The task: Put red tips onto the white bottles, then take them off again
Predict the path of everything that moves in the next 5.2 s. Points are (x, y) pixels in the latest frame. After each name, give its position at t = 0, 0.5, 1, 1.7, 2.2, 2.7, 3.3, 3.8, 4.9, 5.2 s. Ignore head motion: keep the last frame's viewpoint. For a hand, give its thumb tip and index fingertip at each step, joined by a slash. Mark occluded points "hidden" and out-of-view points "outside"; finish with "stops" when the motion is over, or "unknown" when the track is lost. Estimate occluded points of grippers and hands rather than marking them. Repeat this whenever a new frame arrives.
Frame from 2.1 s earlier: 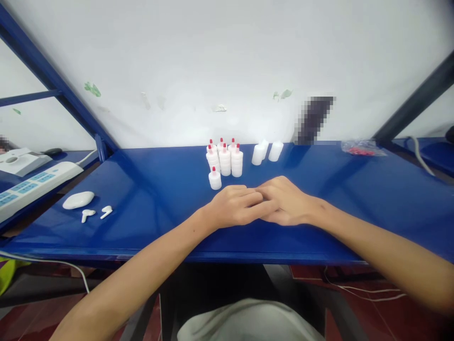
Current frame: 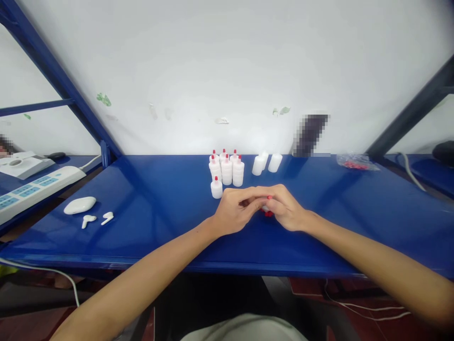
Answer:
white nozzle cap with red tip: (265, 206) (270, 207) (219, 157) (216, 179) stops
white nozzle cap with red tip: hidden hidden (271, 191) (261, 190) (251, 208) hidden hidden (256, 194) (216, 176) (216, 173)
left hand: (267, 202)/(272, 195) (268, 205)/(272, 200) (220, 160)/(219, 159) (223, 170)/(217, 174) (267, 222)/(239, 213) (263, 208)/(243, 211) (256, 198)/(249, 208) (257, 203)/(246, 203) (224, 179)/(214, 173) (223, 181)/(213, 168)
right hand: (265, 201)/(251, 209) (265, 197)/(266, 212) (265, 184)/(259, 180) (254, 189)/(245, 184) (253, 221)/(244, 218) (247, 221)/(243, 215) (248, 212)/(241, 209) (247, 205)/(239, 183) (288, 157)/(286, 153) (279, 157)/(278, 155)

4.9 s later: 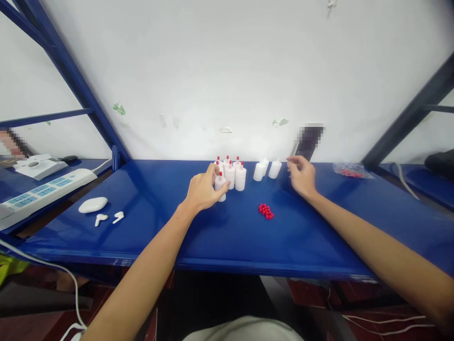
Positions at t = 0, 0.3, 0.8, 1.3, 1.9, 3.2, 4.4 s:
stack of white nozzle caps: (275, 169) (275, 170) (273, 184) (269, 183) (274, 187) (276, 196) (274, 192)
left hand: (228, 183)/(219, 177) (227, 185)/(218, 173) (224, 180)/(215, 161) (259, 226)/(256, 222) (258, 201)/(260, 201) (256, 205)/(255, 204) (261, 215)/(252, 206)
right hand: (288, 164)/(286, 160) (279, 165)/(278, 162) (267, 174)/(270, 175) (259, 187)/(257, 187) (265, 193)/(265, 194) (267, 205)/(272, 205) (266, 199)/(266, 200)

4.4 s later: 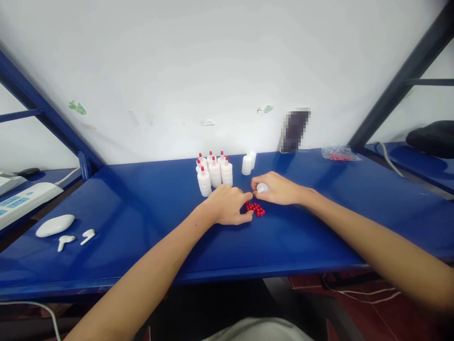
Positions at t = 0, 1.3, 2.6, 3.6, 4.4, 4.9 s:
handful of small red tips: (251, 207) (252, 205) (254, 206) (241, 207) (242, 207) (243, 202)
left hand: (252, 213)/(243, 203) (252, 210)/(244, 207) (252, 208)/(243, 207) (246, 209)/(233, 210) (252, 211)/(236, 209) (252, 207)/(238, 209)

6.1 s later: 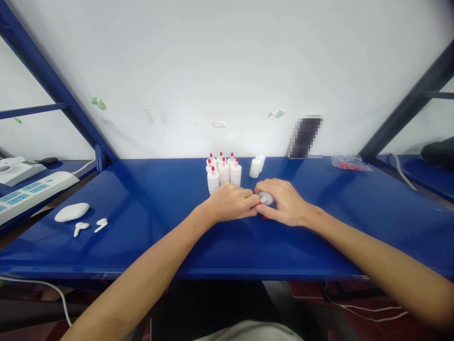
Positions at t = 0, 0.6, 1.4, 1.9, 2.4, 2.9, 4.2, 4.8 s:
stack of white nozzle caps: (266, 198) (270, 205) (271, 188) (268, 194) (262, 209) (262, 211) (269, 191) hidden
white nozzle cap with red tip: (262, 199) (267, 205) (247, 189) hidden hidden hidden hidden (231, 200)
white nozzle cap with red tip: hidden hidden hidden (265, 193) (260, 209) (260, 212) (230, 202) (216, 232)
left hand: (260, 206)/(246, 205) (265, 213)/(251, 211) (250, 190)/(231, 199) (244, 197)/(228, 206) (266, 218)/(245, 216) (265, 215)/(249, 215) (239, 185)/(220, 199) (218, 173)/(204, 189)
right hand: (254, 206)/(261, 202) (256, 213)/(270, 210) (265, 177)/(258, 181) (258, 195)/(254, 194) (247, 218)/(248, 207) (255, 215)/(251, 209) (256, 191)/(251, 184) (236, 216)/(211, 222)

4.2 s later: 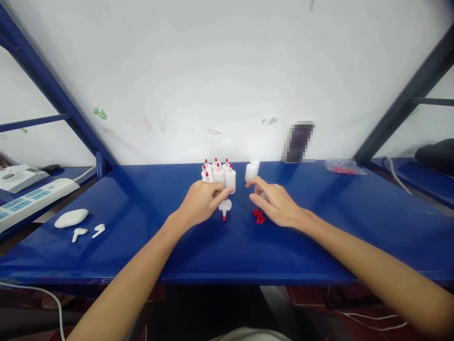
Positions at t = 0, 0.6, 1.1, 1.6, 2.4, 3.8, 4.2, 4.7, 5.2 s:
white nozzle cap with red tip: (225, 207) (211, 236) (213, 289) (217, 297) (222, 304) (227, 197) stops
left hand: (233, 191)/(215, 204) (213, 179)/(199, 194) (203, 170)/(193, 187) (210, 176)/(199, 191) (213, 178)/(200, 192) (220, 186)/(210, 199) (223, 189)/(211, 200) (255, 218)/(237, 218) (247, 211)/(238, 211)
right hand: (250, 196)/(246, 189) (231, 221)/(207, 227) (224, 252)/(231, 245) (222, 330)/(220, 299) (230, 298)/(229, 288) (228, 190)/(239, 203) (232, 192)/(241, 194) (234, 229)/(226, 197) (240, 221)/(222, 191)

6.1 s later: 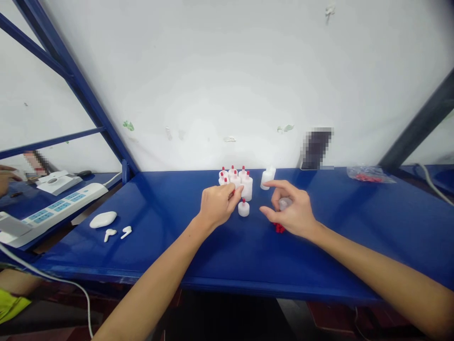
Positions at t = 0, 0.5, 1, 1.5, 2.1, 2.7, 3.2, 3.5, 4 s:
stack of white nozzle caps: (284, 204) (273, 199) (270, 199) (270, 223) (268, 218) (269, 224) (265, 213) (264, 207) (261, 198)
white nozzle cap with red tip: (239, 190) (246, 198) stops
white nozzle cap with red tip: hidden hidden hidden (265, 220) (265, 216) (265, 223) (257, 208) (253, 199) (246, 186)
left hand: (243, 189)/(231, 202) (251, 194)/(237, 202) (253, 192)/(240, 199) (254, 200)/(247, 215) (263, 207)/(245, 217) (275, 228)/(249, 226) (277, 232)/(260, 233) (276, 229)/(255, 225) (247, 192)/(240, 192)
right hand: (261, 205)/(263, 186) (270, 200)/(262, 188) (258, 195)/(253, 187) (267, 214)/(267, 211) (257, 219)/(255, 219) (264, 233)/(264, 235) (266, 238)/(283, 233) (268, 225)/(279, 231) (257, 201)/(254, 198)

